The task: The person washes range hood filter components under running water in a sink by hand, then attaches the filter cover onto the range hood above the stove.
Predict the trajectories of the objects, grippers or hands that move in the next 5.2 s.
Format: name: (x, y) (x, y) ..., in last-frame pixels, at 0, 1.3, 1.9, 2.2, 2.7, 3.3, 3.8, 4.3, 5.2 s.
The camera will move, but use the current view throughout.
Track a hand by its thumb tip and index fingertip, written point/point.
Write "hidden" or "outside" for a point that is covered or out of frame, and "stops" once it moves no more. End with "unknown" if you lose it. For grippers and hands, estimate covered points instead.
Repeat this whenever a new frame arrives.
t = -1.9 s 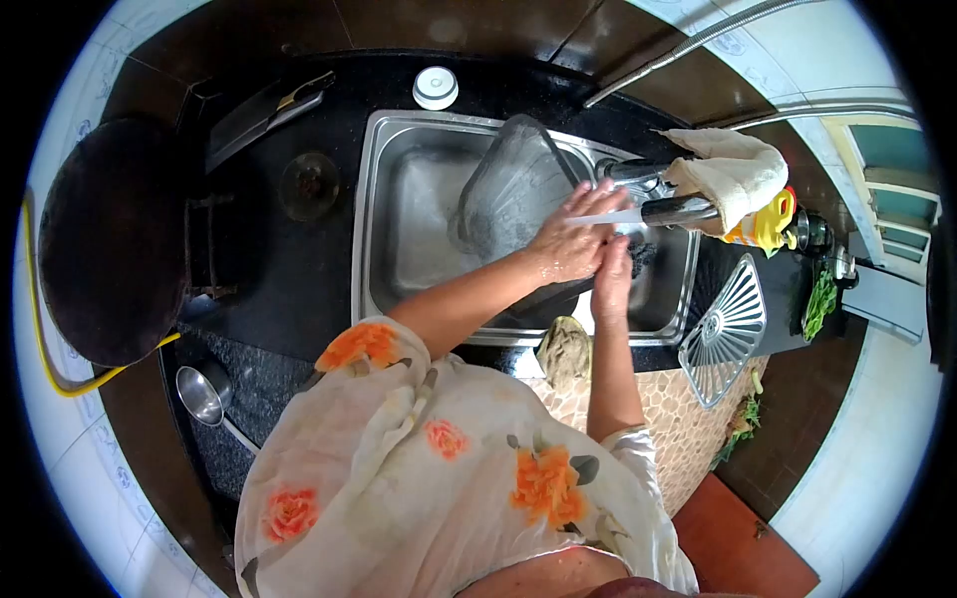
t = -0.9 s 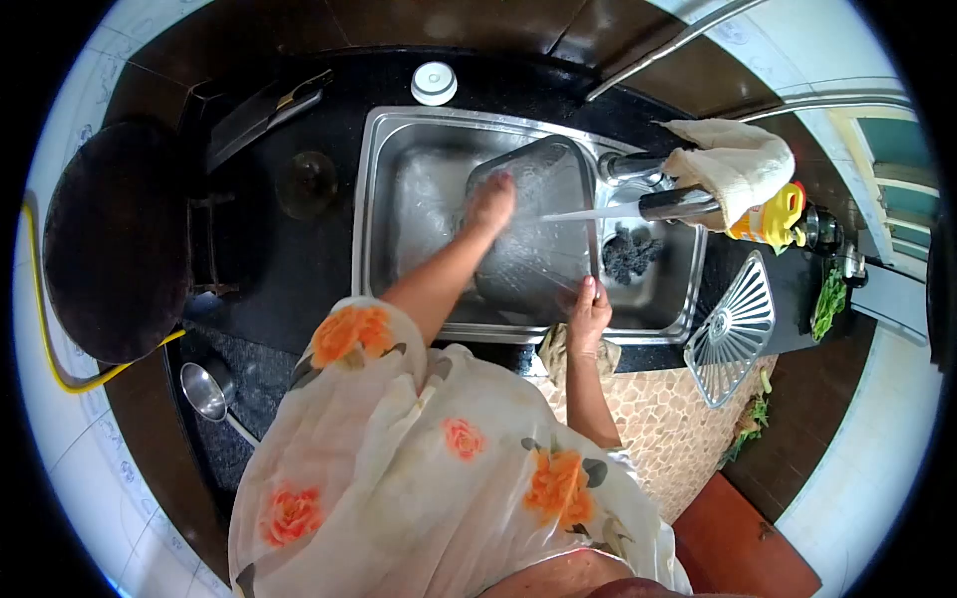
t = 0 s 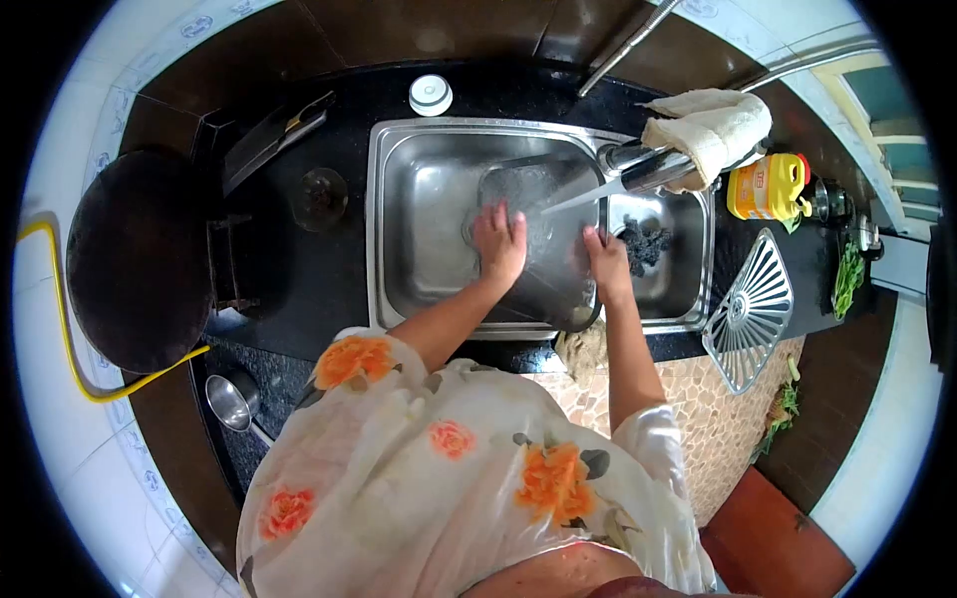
metal mesh filter: (541, 239) (503, 220) (514, 228) (520, 205) (523, 205) (515, 210) (518, 204) (521, 244) (515, 232)
left hand: (514, 216)/(493, 201) (513, 140)/(482, 137) (581, 202)/(579, 165) (579, 233)/(579, 187) (577, 218)/(565, 171) (447, 134)/(457, 145) (464, 146)/(474, 167) (506, 307)/(513, 296) (539, 271)/(564, 241)
right hand: (587, 229)/(583, 239) (587, 214)/(587, 209) (582, 200)/(573, 195) (605, 204)/(591, 208) (604, 219)/(589, 225) (624, 192)/(630, 193) (503, 212)/(524, 162) (605, 244)/(593, 236) (579, 295)/(581, 276)

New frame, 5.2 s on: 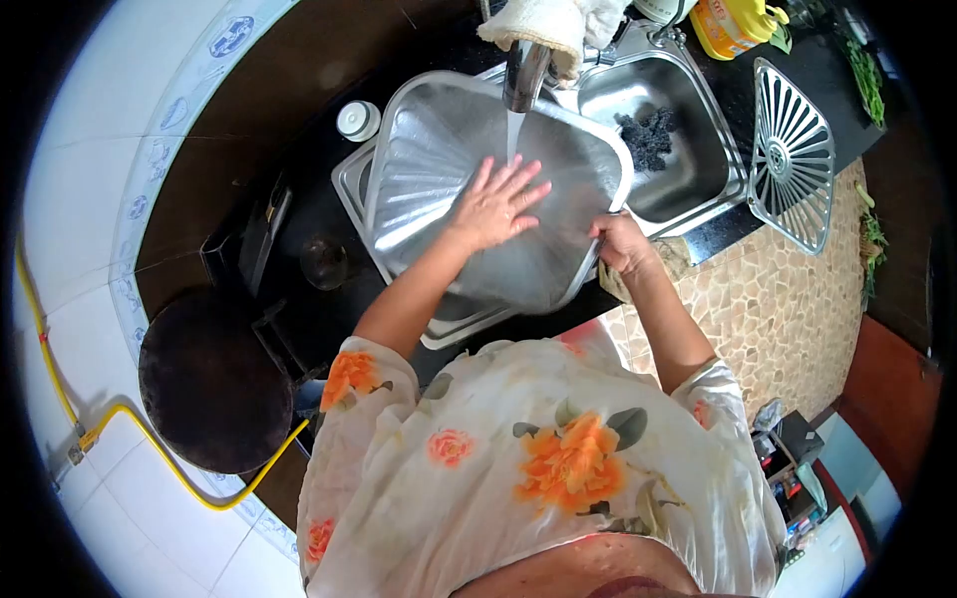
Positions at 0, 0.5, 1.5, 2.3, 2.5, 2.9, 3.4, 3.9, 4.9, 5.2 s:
metal mesh filter: (493, 197) (486, 179) (467, 157) (429, 157) (447, 157) (427, 153) (525, 151) (533, 204) (379, 171) (383, 183)
left hand: (538, 222)/(547, 180) (590, 155)/(558, 111) (386, 193)/(388, 177) (376, 228)/(383, 218) (404, 205)/(423, 201) (405, 193)/(430, 189) (490, 174)/(518, 178) (450, 228)/(461, 229) (352, 270)/(328, 237) (351, 279)/(325, 243)
right hand: (588, 227)/(582, 206) (582, 234)/(581, 226) (572, 150)/(570, 134) (518, 139)/(509, 129) (537, 146)/(527, 132) (510, 127)/(490, 104) (592, 165)/(582, 135) (623, 186)/(620, 160) (597, 26)/(626, 14) (589, 42)/(612, 22)

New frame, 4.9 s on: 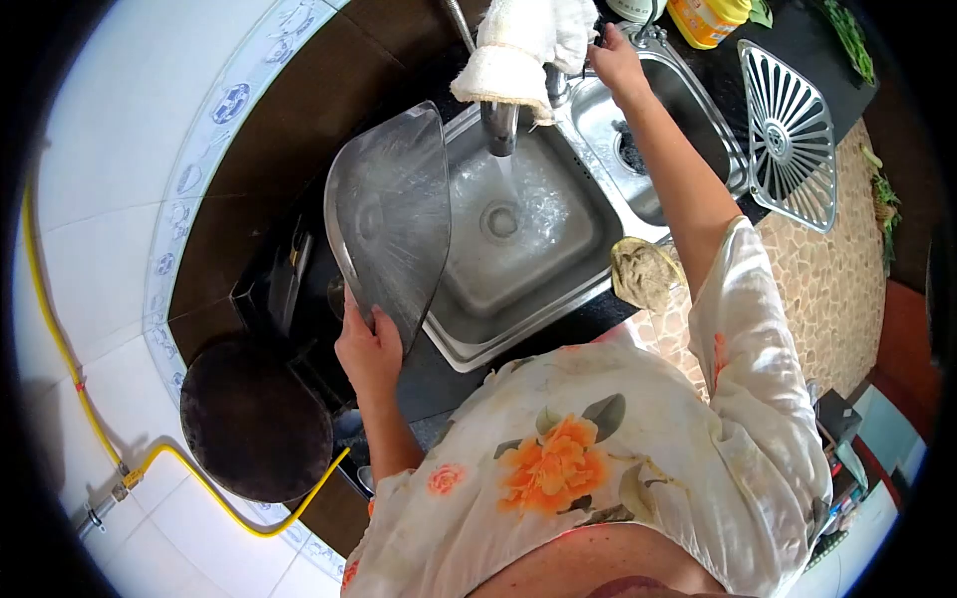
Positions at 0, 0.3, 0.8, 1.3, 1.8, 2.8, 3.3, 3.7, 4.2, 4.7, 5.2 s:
metal mesh filter: (389, 217) (393, 228) (413, 268) (564, 289) (867, 124) (824, 175) (809, 185) (801, 179) (796, 180) (748, 238) (583, 437)
slotted metal filter cover: (787, 139) (787, 139) (787, 139) (787, 139) (787, 139) (780, 231) (782, 185) (780, 184) (785, 184) (731, 233) (562, 364)
left hand: (376, 310)/(350, 282) (375, 319)/(348, 289) (388, 355)/(364, 317) (483, 420)/(506, 398) (838, 191)/(822, 130) (802, 204)/(790, 184) (774, 203)/(762, 225) (773, 197)/(759, 202) (771, 202)/(761, 186) (706, 320)/(700, 283) (535, 513)/(521, 488)
right hand: (575, 40)/(602, 22) (570, 59)/(589, 33) (629, 222)/(629, 200) (712, 241)/(707, 224) (795, 281)/(792, 270) (792, 251)/(798, 240) (788, 267)/(793, 250) (777, 268)/(777, 254) (784, 286)/(779, 272) (829, 248)/(812, 235) (730, 333)/(716, 329)

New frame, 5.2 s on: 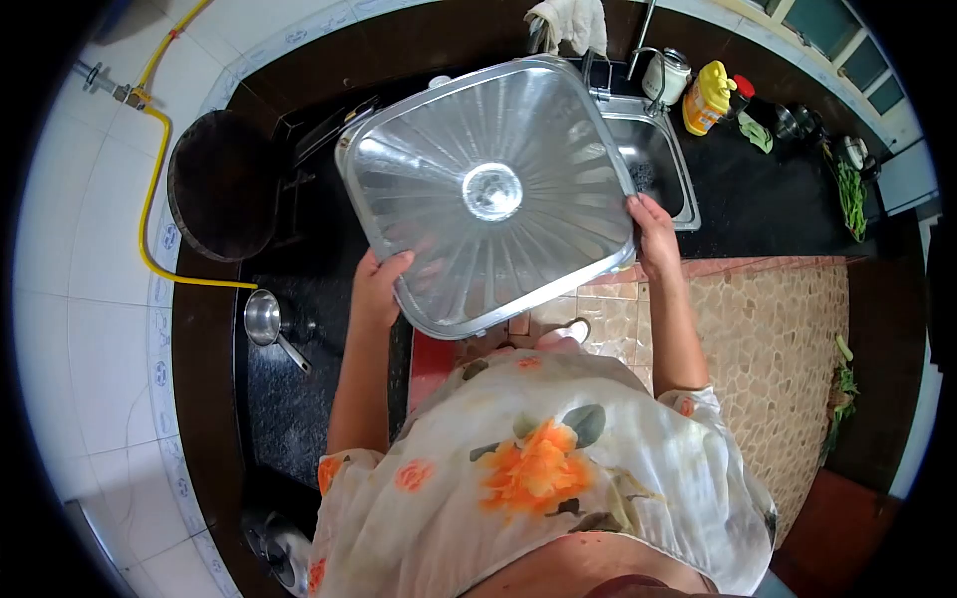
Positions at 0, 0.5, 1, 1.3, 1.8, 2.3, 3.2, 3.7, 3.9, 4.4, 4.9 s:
metal mesh filter: (490, 194) (460, 221) (501, 214) (518, 230) (481, 462) outside outside outside outside outside outside
slotted metal filter cover: (493, 209) (465, 226) (490, 223) (492, 246) (466, 421) outside outside outside outside outside outside
left hand: (410, 257)/(414, 228) (371, 272)/(378, 245) (415, 279)/(411, 252) (449, 336)/(424, 307) (483, 555)/(450, 546) outside outside outside outside outside outside
right hand: (630, 201)/(619, 197) (595, 199)/(585, 200) (613, 177)/(601, 171) (620, 181)/(606, 169) (540, 326)/(520, 324) outside outside outside outside outside outside

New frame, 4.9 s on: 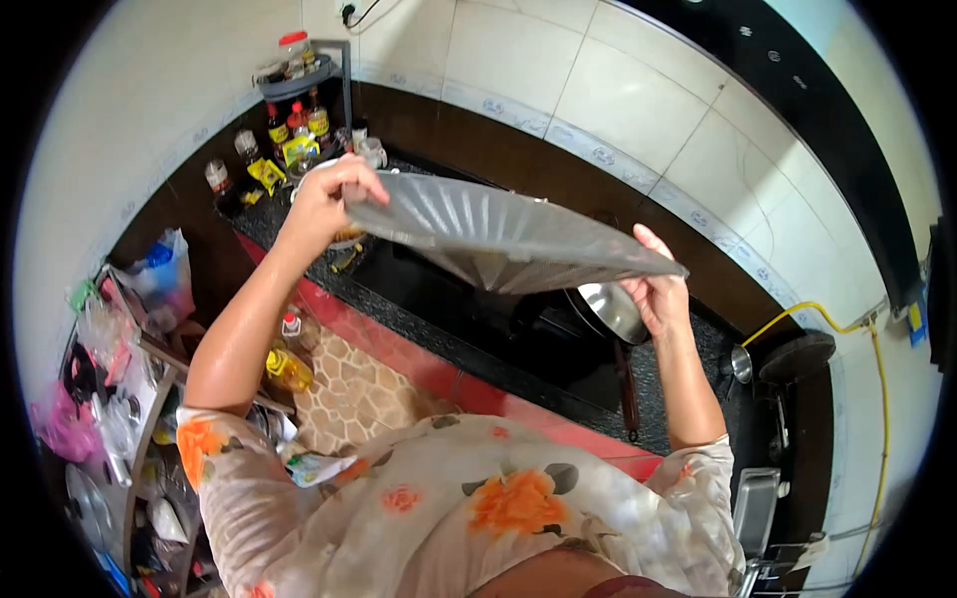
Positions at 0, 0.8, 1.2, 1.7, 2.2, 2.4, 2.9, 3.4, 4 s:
metal mesh filter: (505, 232) (573, 72) (615, 84) (667, 84) (673, 91) (679, 86) (676, 40) (663, 27) (644, 19)
slotted metal filter cover: (505, 274) (577, 82) (617, 91) (666, 91) (673, 98) (678, 94) (676, 49) (665, 36) (645, 26)
left hand: (377, 207)/(375, 200) (477, 51)/(496, 71) (505, 33)/(525, 63) (553, 36)/(573, 62) (562, 46)/(583, 68) (564, 44)/(586, 66) (556, 30)/(584, 47) outside outside
right hand: (640, 256)/(637, 230) (705, 112)/(700, 111) (727, 107)/(726, 114) (764, 107)/(763, 108) (776, 120)/(778, 122) (783, 121)/(785, 122) (774, 105)/(770, 111) (769, 98)/(772, 101) (691, 74)/(678, 65)

